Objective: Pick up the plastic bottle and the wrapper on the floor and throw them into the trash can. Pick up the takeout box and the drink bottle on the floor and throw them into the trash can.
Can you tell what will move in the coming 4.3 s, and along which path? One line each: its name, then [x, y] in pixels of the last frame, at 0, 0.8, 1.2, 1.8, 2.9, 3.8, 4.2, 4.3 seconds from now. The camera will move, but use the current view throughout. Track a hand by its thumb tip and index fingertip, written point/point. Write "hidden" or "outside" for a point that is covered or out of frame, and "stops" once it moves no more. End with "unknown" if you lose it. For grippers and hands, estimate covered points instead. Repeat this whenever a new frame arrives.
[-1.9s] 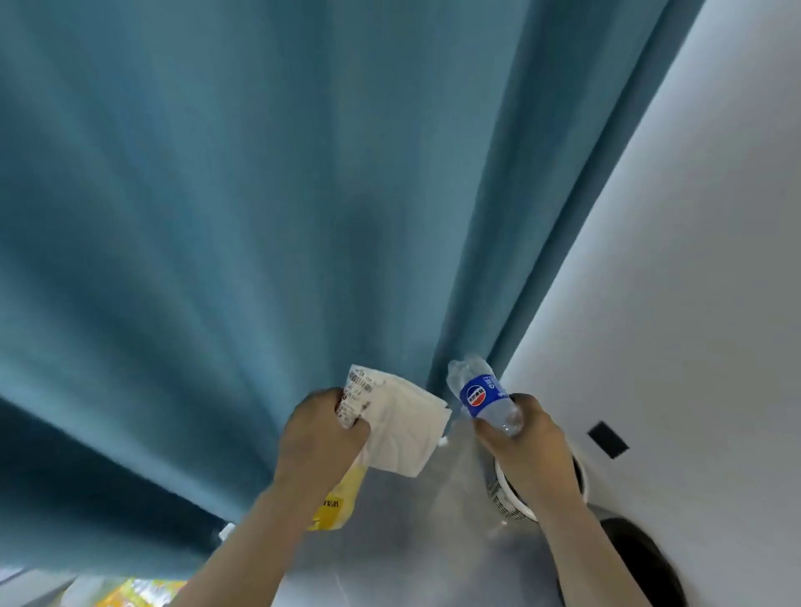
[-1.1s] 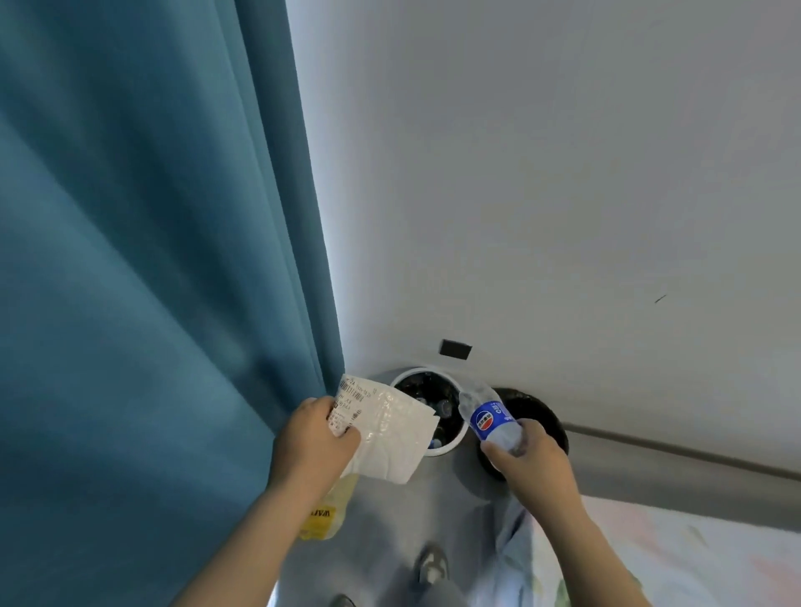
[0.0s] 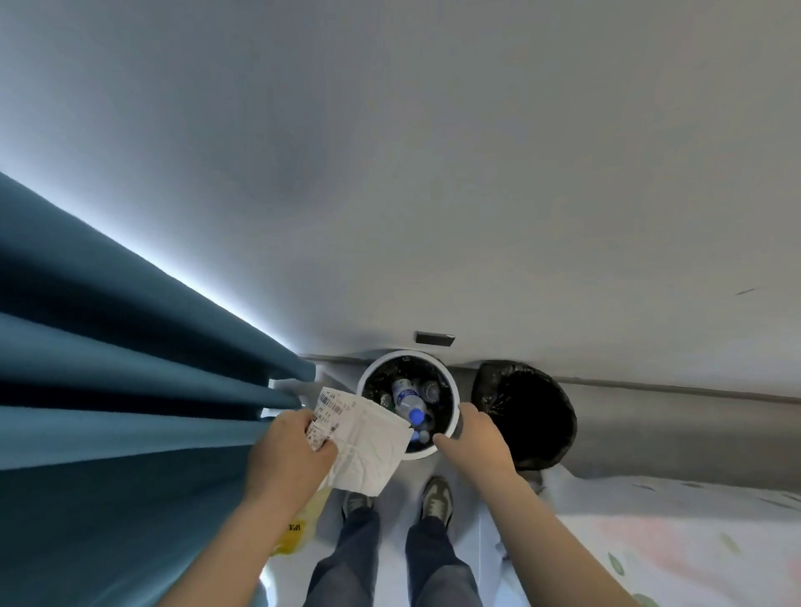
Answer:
white pouch with yellow wrapper: [355, 444] [536, 444] [552, 418] [560, 417] [614, 594] hidden hidden hidden
left hand: [326, 436]/[325, 446] [503, 423]/[496, 429] [532, 407]/[524, 409] [531, 425]/[525, 413] outside unknown
right hand: [436, 432]/[454, 418] [588, 510]/[595, 494] [600, 488]/[603, 478] [587, 481]/[592, 472] outside unknown

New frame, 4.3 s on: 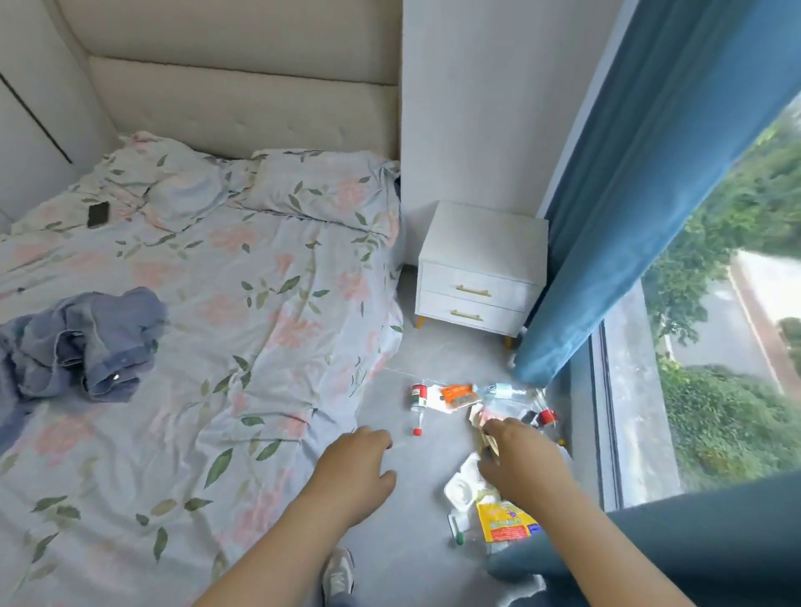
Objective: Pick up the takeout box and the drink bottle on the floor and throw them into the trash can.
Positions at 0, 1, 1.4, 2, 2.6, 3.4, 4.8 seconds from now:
white two-cup tray with yellow snack bag: [467, 483] [467, 483] [467, 483] [467, 483] [463, 482] [484, 493] [506, 509]
smoky dark bottle with black cap: hidden [494, 470] [494, 470] [494, 470] [493, 471] [547, 502] [552, 513]
left hand: [395, 458]/[394, 435] [457, 456]/[458, 446] [462, 451]/[463, 441] [463, 480]/[455, 469] [458, 479]/[459, 466] [477, 490]/[480, 479] [513, 515]/[498, 473]
right hand: [484, 451]/[485, 433] [510, 476]/[517, 467] [501, 473]/[508, 463] [499, 484]/[510, 476] [490, 484]/[503, 482] [537, 513]/[556, 518] [544, 527]/[558, 528]

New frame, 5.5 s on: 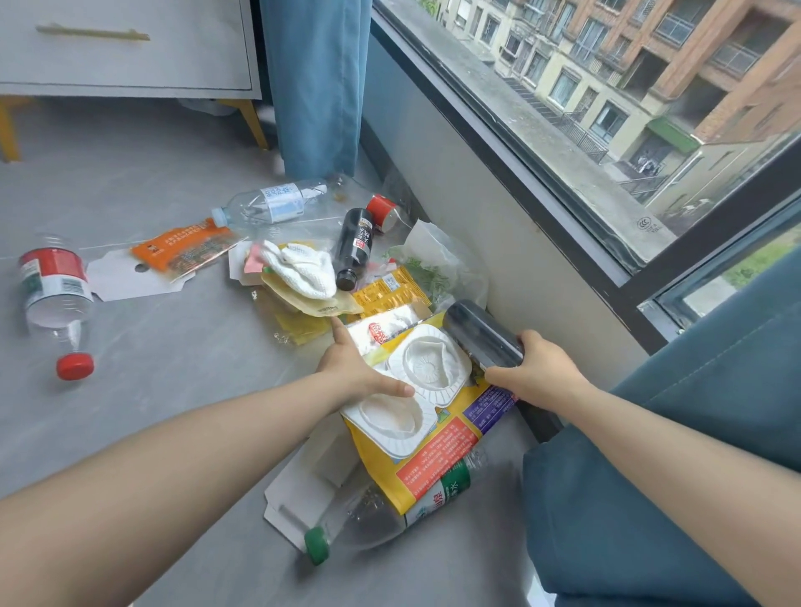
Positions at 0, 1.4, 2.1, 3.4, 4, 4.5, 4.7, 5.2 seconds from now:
white two-cup tray with yellow snack bag: [411, 389] outside hidden hidden hidden hidden hidden hidden
smoky dark bottle with black cap: [484, 337] outside hidden hidden hidden hidden hidden hidden
left hand: [414, 386]/[331, 314] outside unknown
right hand: [486, 370]/[509, 354] outside unknown

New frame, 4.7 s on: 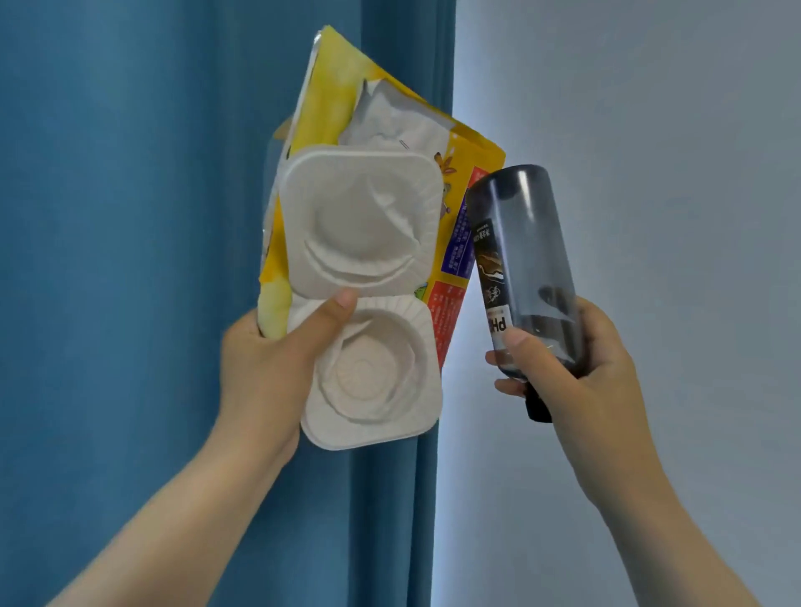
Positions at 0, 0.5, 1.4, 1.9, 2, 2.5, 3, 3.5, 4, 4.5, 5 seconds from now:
white two-cup tray with yellow snack bag: [363, 293] [443, 359] outside outside outside outside outside outside outside outside outside
smoky dark bottle with black cap: [527, 278] [529, 355] outside outside outside outside stops
left hand: [351, 295]/[343, 283] [436, 359]/[431, 354] outside outside outside outside outside outside outside outside outside
right hand: [501, 328]/[538, 283] [508, 382]/[528, 359] outside outside outside outside outside outside outside outside outside

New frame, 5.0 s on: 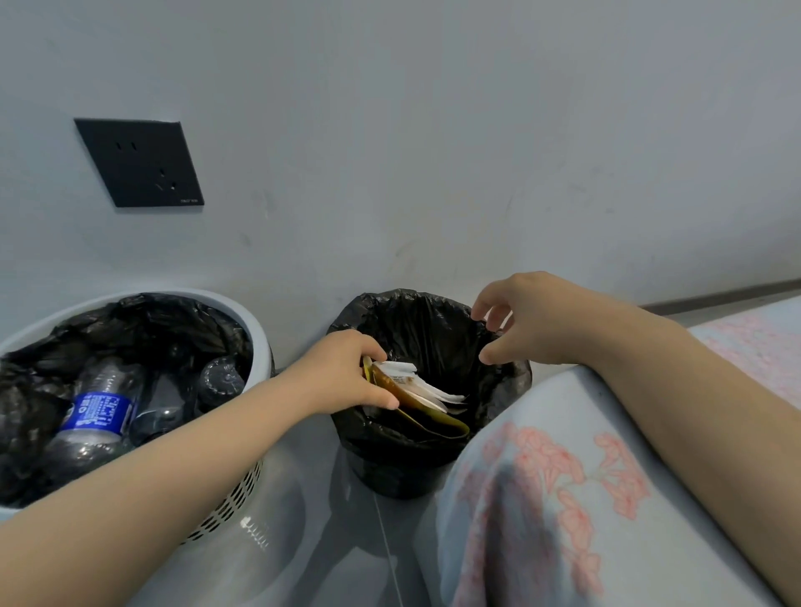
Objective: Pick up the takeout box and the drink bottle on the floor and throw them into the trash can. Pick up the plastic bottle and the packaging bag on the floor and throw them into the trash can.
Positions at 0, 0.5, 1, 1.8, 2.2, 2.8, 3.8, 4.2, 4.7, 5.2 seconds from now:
white two-cup tray with yellow snack bag: [416, 395] [420, 391] [397, 394] [397, 394] hidden hidden hidden hidden hidden hidden
left hand: [398, 403]/[390, 356] [400, 374]/[377, 361] [333, 351]/[330, 316] unknown
right hand: [479, 354]/[467, 318] [478, 354]/[467, 318] [469, 330]/[452, 297] unknown

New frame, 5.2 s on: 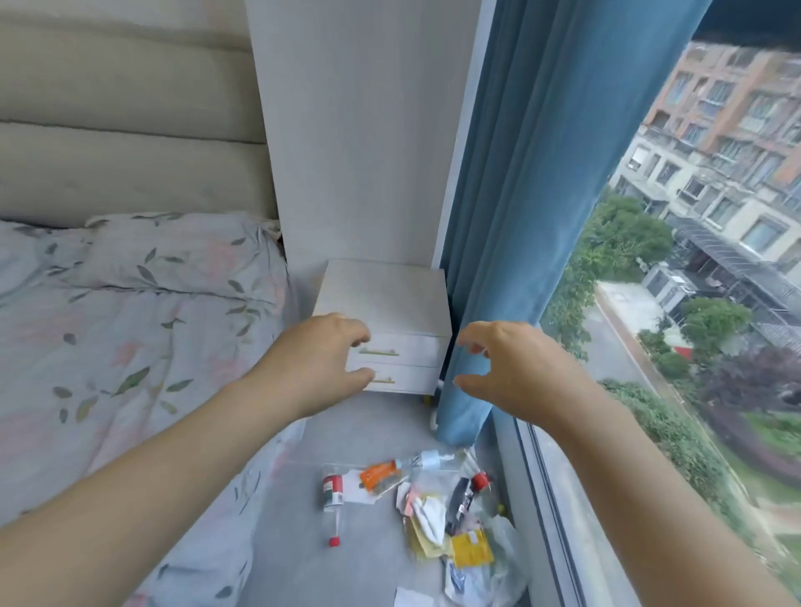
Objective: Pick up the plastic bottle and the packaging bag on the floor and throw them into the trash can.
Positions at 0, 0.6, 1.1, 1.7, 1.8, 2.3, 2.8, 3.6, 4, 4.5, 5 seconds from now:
clear water bottle with red label and cap: [333, 503] [333, 503] [333, 503] [333, 503] [341, 508] [355, 523] [355, 525] [354, 522] [355, 531] [357, 542] [358, 552]
bunch of clear, pink and yellow wrappers: [427, 519] [427, 519] [427, 519] [427, 519] [427, 519] [419, 520] [429, 521] [430, 521] [431, 528] [430, 535] [427, 539]
left hand: [376, 361]/[372, 331] [371, 494]/[372, 476] [370, 514]/[371, 502] [354, 528]/[349, 506] [352, 532]/[349, 510] [356, 550]/[361, 529] [354, 553]/[360, 532] [354, 545]/[358, 526] [355, 551]/[360, 527] [360, 553]/[366, 525] [366, 553]/[373, 523]
right hand: [458, 369]/[454, 333] [398, 499]/[399, 481] [409, 524]/[416, 506] [404, 527]/[415, 499] [404, 533]/[416, 502] [410, 534]/[417, 523] [421, 527]/[431, 518] [412, 528]/[422, 503] [418, 525]/[423, 529] [426, 531]/[429, 539] [426, 537]/[430, 549]

